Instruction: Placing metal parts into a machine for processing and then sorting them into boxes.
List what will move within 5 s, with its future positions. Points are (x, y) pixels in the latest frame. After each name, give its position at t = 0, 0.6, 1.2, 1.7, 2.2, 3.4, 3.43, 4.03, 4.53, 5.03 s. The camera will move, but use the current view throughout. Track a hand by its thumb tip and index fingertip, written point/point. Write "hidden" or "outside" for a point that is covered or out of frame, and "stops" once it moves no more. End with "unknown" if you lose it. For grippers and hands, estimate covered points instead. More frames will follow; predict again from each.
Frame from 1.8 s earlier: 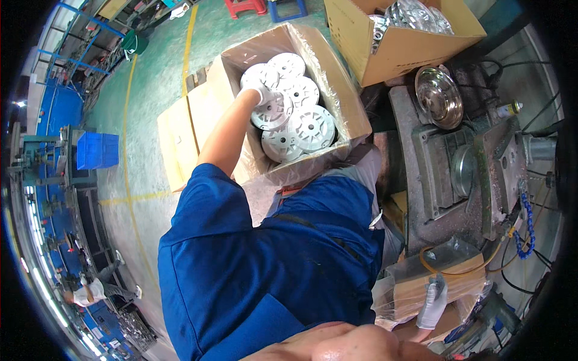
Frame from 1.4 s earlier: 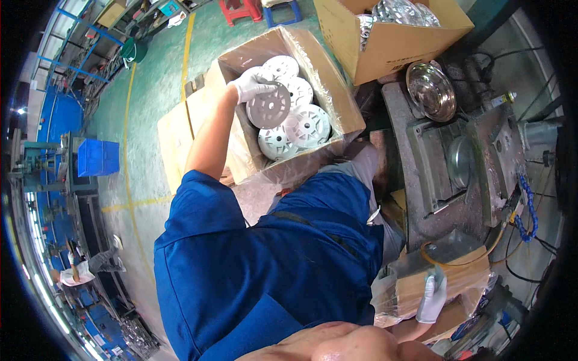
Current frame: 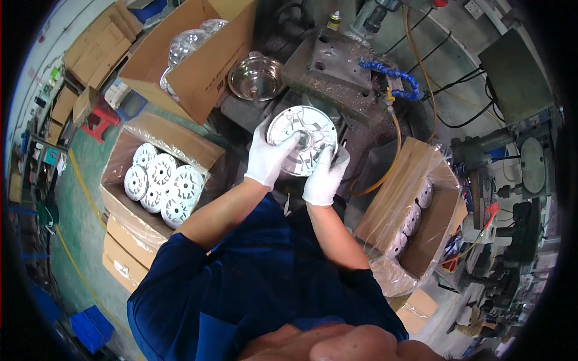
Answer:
round silver metal disc: (303, 140) (307, 127) (333, 57) (328, 57) (329, 57) (331, 58) (331, 57) (329, 57) (331, 55) (245, 111)
left hand: (298, 136)/(276, 118) (310, 115)/(294, 98) (340, 49)/(314, 41) (333, 49)/(307, 44) (335, 49)/(308, 44) (334, 50)/(309, 43) (334, 49)/(309, 43) (334, 48)/(309, 44) (322, 34)/(310, 33) (271, 110)/(279, 108)
right hand: (324, 147)/(330, 143) (319, 143)/(315, 135) (320, 211)/(316, 211) (324, 206)/(323, 202) (316, 210)/(318, 205) (318, 209)/(321, 200) (318, 209)/(321, 200) (321, 212)/(324, 202) (319, 215)/(323, 205) (327, 209)/(339, 187)

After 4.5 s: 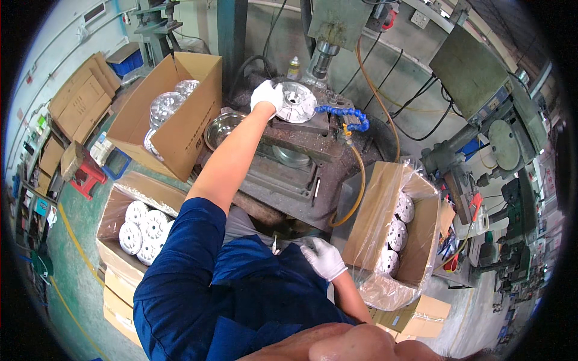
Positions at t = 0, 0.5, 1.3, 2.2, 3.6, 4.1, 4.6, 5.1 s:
round silver metal disc: (293, 102) (219, 166) (404, 210) (404, 207) hidden hidden (407, 206) (407, 206)
round silver metal disc: (130, 238) (130, 238) hidden hidden (129, 239) (197, 199) (274, 182) (274, 126)
left hand: (282, 84)/(272, 85) (245, 162)/(252, 159) (209, 188)/(221, 196) (145, 197)/(154, 200) (122, 225)/(120, 229) (200, 207)/(199, 195) (274, 186)/(246, 144) (280, 120)/(260, 99)
right hand: (303, 249)/(306, 240) (308, 242)/(315, 221) (411, 215)/(408, 217) (408, 214)/(413, 216) (327, 226)/(324, 217) (277, 193)/(249, 214) (293, 190)/(288, 178) (309, 200)/(299, 197)

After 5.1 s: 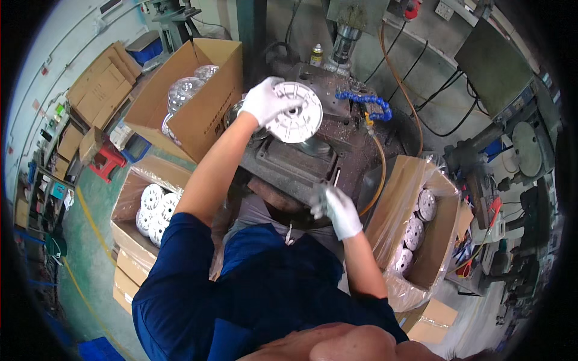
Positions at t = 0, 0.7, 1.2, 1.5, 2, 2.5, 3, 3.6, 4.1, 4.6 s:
round silver metal disc: (294, 112) (312, 91) (312, 91) (312, 90) (313, 91) (312, 91) (313, 91) (310, 86) (268, 204) (419, 231)
left hand: (299, 106)/(280, 85) (319, 86)/(293, 76) (319, 85)/(295, 82) (319, 86)/(295, 83) (320, 85)/(297, 83) (320, 85)/(296, 82) (318, 85)/(295, 81) (299, 66)/(290, 68) (265, 197)/(269, 192) (253, 160)/(263, 173)
right hand: (326, 191)/(317, 186) (335, 225)/(329, 223) (329, 233)/(324, 229) (329, 231)/(325, 227) (329, 227)/(326, 221) (330, 228)/(328, 221) (333, 230)/(331, 223) (336, 237)/(333, 230) (311, 220)/(319, 196) (426, 235)/(424, 236)

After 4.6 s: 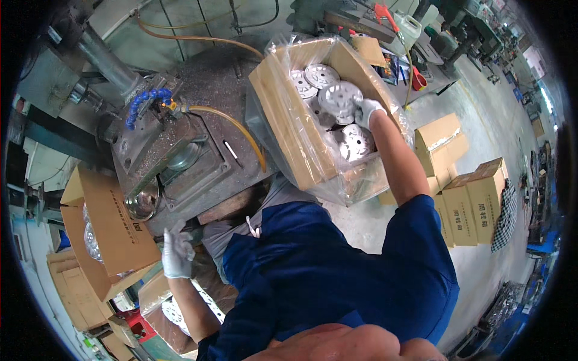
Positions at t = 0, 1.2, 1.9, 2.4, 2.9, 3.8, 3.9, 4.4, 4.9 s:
round silver metal disc: hidden (208, 287) (210, 286) (197, 300) (227, 204) (165, 187) (145, 172) (139, 128) (140, 131)
left hand: (161, 229)/(181, 222) (175, 334)/(179, 336) (188, 297)/(188, 306) (184, 306)/(184, 301) (199, 251)/(183, 228) (148, 186)/(139, 190) (131, 173)/(124, 180) (129, 125)/(123, 141) (129, 128)/(124, 145)
right hand: (350, 97)/(349, 101) (348, 89)/(342, 82) (268, 177)/(271, 159) (258, 190)/(253, 177) (203, 215)/(207, 238) (180, 187)/(179, 178) (193, 190)/(193, 184) (262, 202)/(259, 204) (259, 197)/(255, 196)

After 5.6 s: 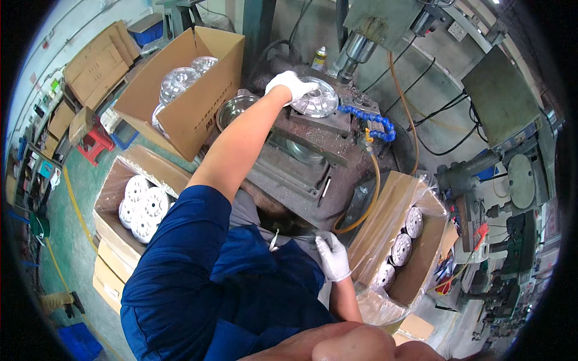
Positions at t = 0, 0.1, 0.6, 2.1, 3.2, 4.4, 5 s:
round silver metal disc: (313, 97) (313, 96) (314, 98) (316, 95) (250, 222) (389, 280) (386, 278)
left hand: (317, 88)/(294, 84) (318, 88)/(294, 84) (318, 89)/(295, 84) (308, 73)/(293, 75) (244, 195)/(257, 200) (212, 177)/(219, 186) (193, 182)/(202, 190)
right hand: (316, 240)/(314, 234) (314, 243)/(311, 237) (310, 239)/(309, 232) (313, 250)/(312, 243) (285, 236)/(292, 217) (377, 270)/(384, 260) (374, 270)/(379, 260)

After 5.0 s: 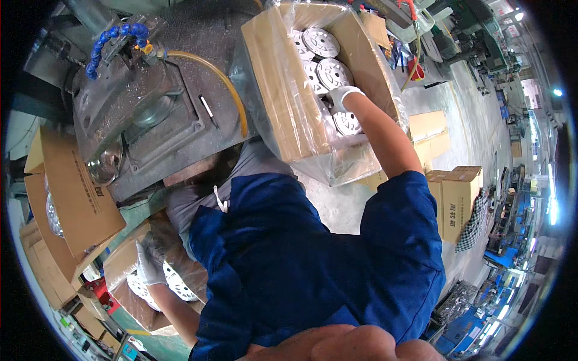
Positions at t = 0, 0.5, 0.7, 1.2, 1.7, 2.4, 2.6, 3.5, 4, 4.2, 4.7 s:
round silver metal disc: (150, 281) (150, 281) (150, 281) (150, 281) (153, 276) (136, 259) (153, 241) (87, 114) (104, 81) stops
left hand: (137, 241)/(149, 234) (131, 242)/(142, 234) (128, 243)/(139, 236) (153, 301)/(156, 306) (149, 275)/(146, 289) (155, 260)/(149, 261) (186, 249)/(161, 244) (75, 108)/(71, 113) (92, 76)/(84, 96) (90, 78)/(82, 103) (93, 76)/(85, 98)
right hand: (332, 117)/(327, 104) (340, 105)/(340, 94) (342, 112)/(337, 98) (342, 87)/(335, 80) (254, 157)/(251, 136) (156, 240)/(151, 231) (164, 223)/(161, 224) (193, 192)/(191, 193) (242, 180)/(236, 178) (245, 183)/(240, 178) (253, 178)/(245, 170)

